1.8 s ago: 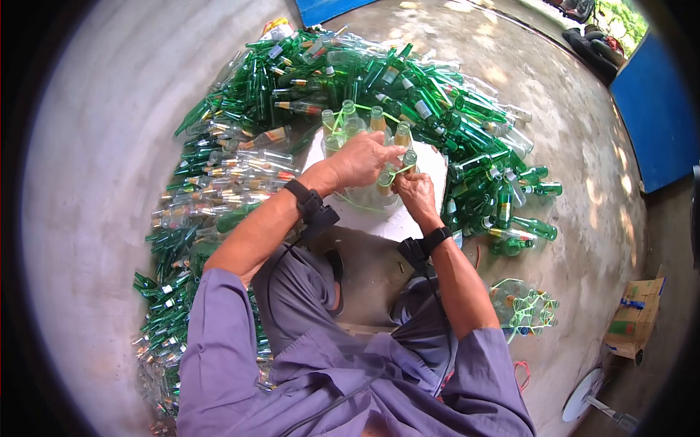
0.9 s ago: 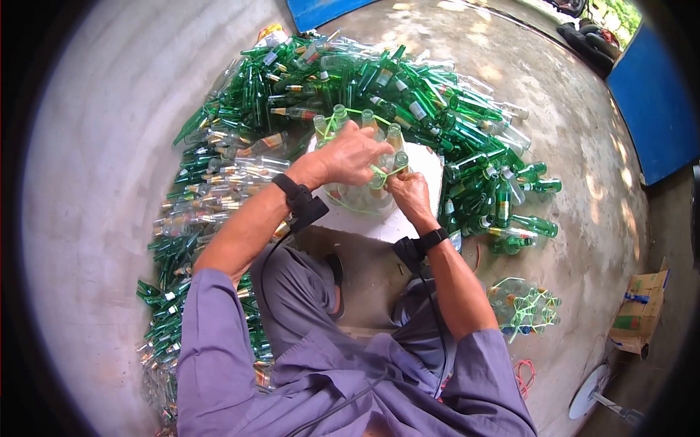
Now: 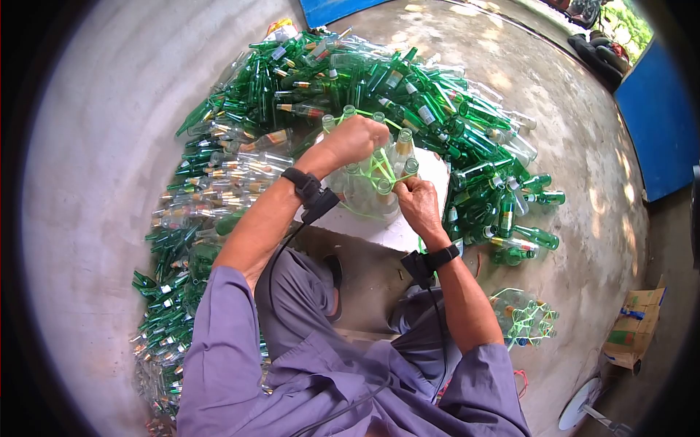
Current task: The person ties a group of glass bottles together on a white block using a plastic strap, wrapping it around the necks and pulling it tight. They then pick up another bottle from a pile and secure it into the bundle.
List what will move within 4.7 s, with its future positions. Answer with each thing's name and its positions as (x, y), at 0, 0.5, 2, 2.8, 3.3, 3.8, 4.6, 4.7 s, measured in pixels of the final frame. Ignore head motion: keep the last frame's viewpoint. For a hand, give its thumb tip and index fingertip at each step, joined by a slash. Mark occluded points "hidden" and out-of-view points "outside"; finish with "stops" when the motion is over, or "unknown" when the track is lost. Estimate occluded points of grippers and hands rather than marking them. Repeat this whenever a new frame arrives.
light green plastic strap: (393, 181) (395, 184) (407, 188) (416, 154) (422, 160) (412, 176) (384, 186) (385, 188)
left hand: (373, 140)/(382, 143) (369, 145)/(384, 147) (395, 192)/(399, 168) (393, 193)/(397, 167) (357, 206)/(333, 175) (358, 184)/(350, 170) (346, 156)/(346, 149) (341, 156)/(340, 152)
right hand: (399, 184)/(398, 193) (401, 189)/(404, 198) (411, 191)/(417, 198) (417, 155)/(424, 159) (421, 160)/(418, 171) (414, 176)/(413, 189) (386, 191)/(385, 193) (386, 192)/(386, 191)

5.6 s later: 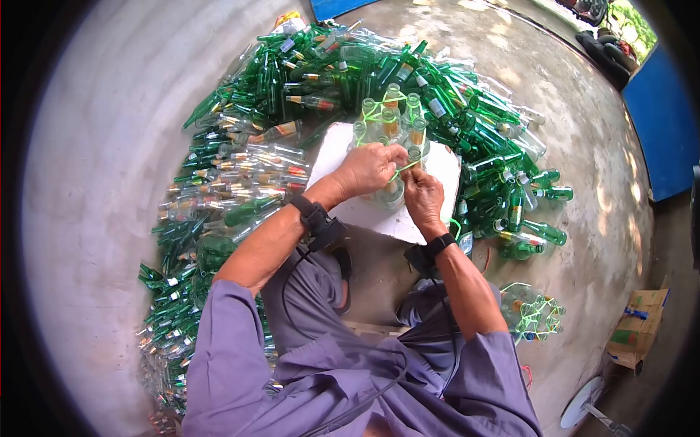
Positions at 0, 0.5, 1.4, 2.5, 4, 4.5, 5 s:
light green plastic strap: (402, 169) (402, 169) (396, 168) (398, 172) (420, 183) (426, 171) (417, 141)
left hand: (394, 165)/(402, 156) (392, 166)/(401, 148) (369, 151)/(371, 150) (375, 130)/(381, 131) (394, 188)/(396, 150) stops
right hand: (405, 171)/(406, 179) (398, 169)/(400, 186) (399, 173)/(398, 179) (404, 174)/(398, 188) (425, 185)/(427, 197) (433, 175)/(445, 182) (421, 139)/(430, 141)

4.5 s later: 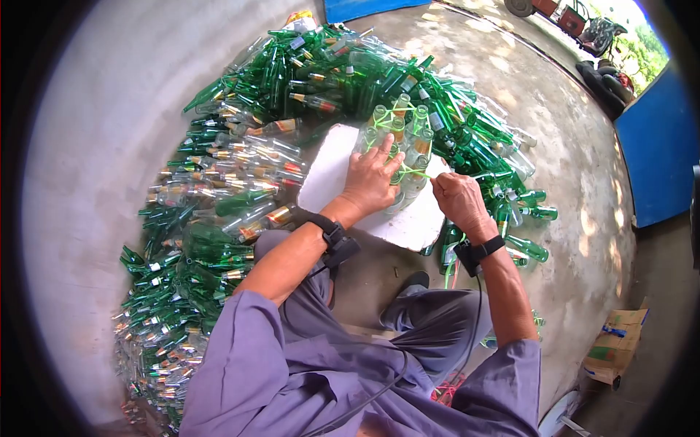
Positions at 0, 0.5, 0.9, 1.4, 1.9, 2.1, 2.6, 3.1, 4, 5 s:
light green plastic strap: (429, 177) (422, 149) (428, 157) (424, 163) (403, 178) (403, 178) (404, 174) stops
left hand: (397, 190)/(400, 155) (396, 188)/(400, 155) (400, 191)/(393, 148) (396, 187)/(348, 156) (364, 181)/(348, 136) (348, 165)/(342, 130) (396, 159)/(408, 165) (393, 162)/(407, 172) (389, 144)/(390, 147) (407, 117)/(412, 120)
right hand: (435, 181)/(445, 189) (425, 147)/(433, 150) (429, 156)/(428, 165) (425, 162)/(422, 175) (405, 181)/(405, 186) (406, 181)/(409, 189) (404, 171)/(403, 191) (400, 172)/(403, 193) (411, 174)/(406, 186) (411, 172)/(401, 176)

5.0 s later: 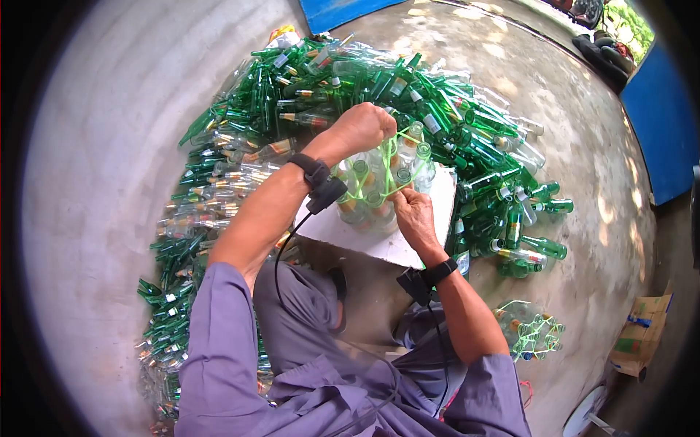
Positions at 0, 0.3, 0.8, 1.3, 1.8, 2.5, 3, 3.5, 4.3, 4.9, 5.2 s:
light green plastic strap: (389, 191) (391, 190) (391, 191) (394, 189) (391, 190) (392, 193) (393, 193) (393, 192) (393, 193) (399, 202) (399, 209)
left hand: (385, 131)/(391, 134) (393, 126)/(396, 130) (389, 129)/(388, 133) (383, 133)/(382, 133) (383, 135)/(389, 138) (391, 146)/(393, 141) (384, 148)/(393, 143) (377, 147)/(394, 139) (379, 143)/(385, 140) (393, 193)/(396, 149) (393, 192)/(398, 153)
right hand: (397, 193)/(387, 198) (396, 193)/(387, 199) (397, 193)/(390, 201) (398, 195)/(389, 201) (398, 197)/(388, 201) (397, 197)/(390, 202) (398, 197)/(391, 201) (397, 197)/(390, 202) (399, 200)/(391, 206) (401, 208)/(398, 220) (399, 216)/(398, 228)

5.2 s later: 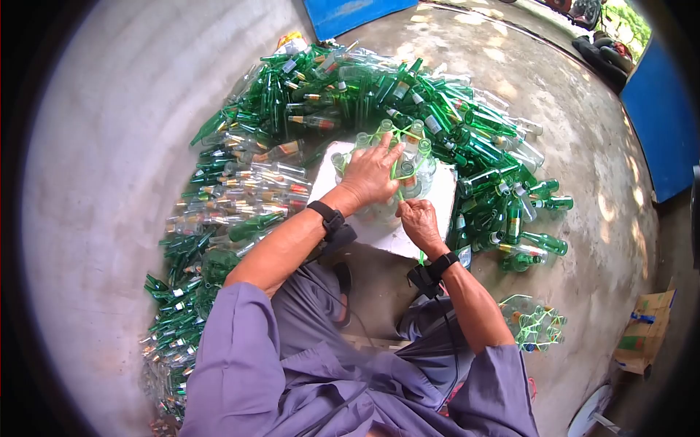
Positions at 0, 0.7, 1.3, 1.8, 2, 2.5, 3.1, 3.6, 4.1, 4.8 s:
light green plastic strap: (400, 198) (405, 202) (402, 206) (394, 210) (399, 212) (397, 190) (401, 183) (403, 188) (408, 174) (406, 152)
left hand: (395, 182)/(399, 146) (400, 187)/(396, 159) (406, 206)/(403, 199) (394, 217)/(397, 207) (400, 222)/(397, 215) (395, 232)/(397, 222) (394, 193)/(401, 151) (389, 194)/(401, 150) (389, 193)/(400, 151) (388, 188)/(399, 149)
right hand: (400, 204)/(399, 216) (408, 210)/(403, 220) (399, 218)/(398, 233) (422, 227)/(420, 223) (406, 201)/(404, 215) (407, 187)/(399, 189) (404, 188)/(397, 195) (406, 191)/(401, 201) (411, 180)/(420, 185) (406, 153)/(420, 150)

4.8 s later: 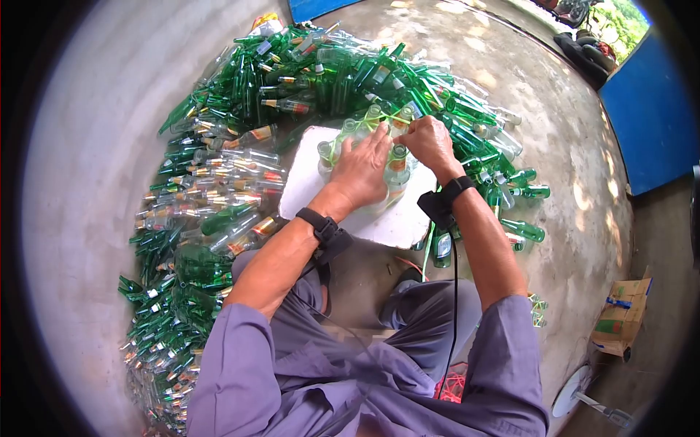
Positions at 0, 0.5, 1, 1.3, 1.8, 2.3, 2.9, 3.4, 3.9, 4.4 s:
light green plastic strap: (395, 140) (404, 144) (407, 143) (406, 144) (386, 172) (387, 177) stops
left hand: (377, 177)/(389, 136) (379, 178)/(392, 142) (372, 185)/(357, 149) (362, 210)/(356, 197) (326, 164)/(331, 162) (323, 170)/(321, 167) (392, 178)/(395, 160) (387, 187)/(385, 176) (380, 179)/(377, 169) (383, 171)/(382, 165)
right hand: (396, 140)/(410, 138) (404, 145)/(420, 153) (408, 143)/(406, 154) (409, 144)/(405, 158) (387, 170)/(382, 184) (391, 177)/(386, 185) (390, 180)/(387, 191) (380, 176)/(378, 194) stops

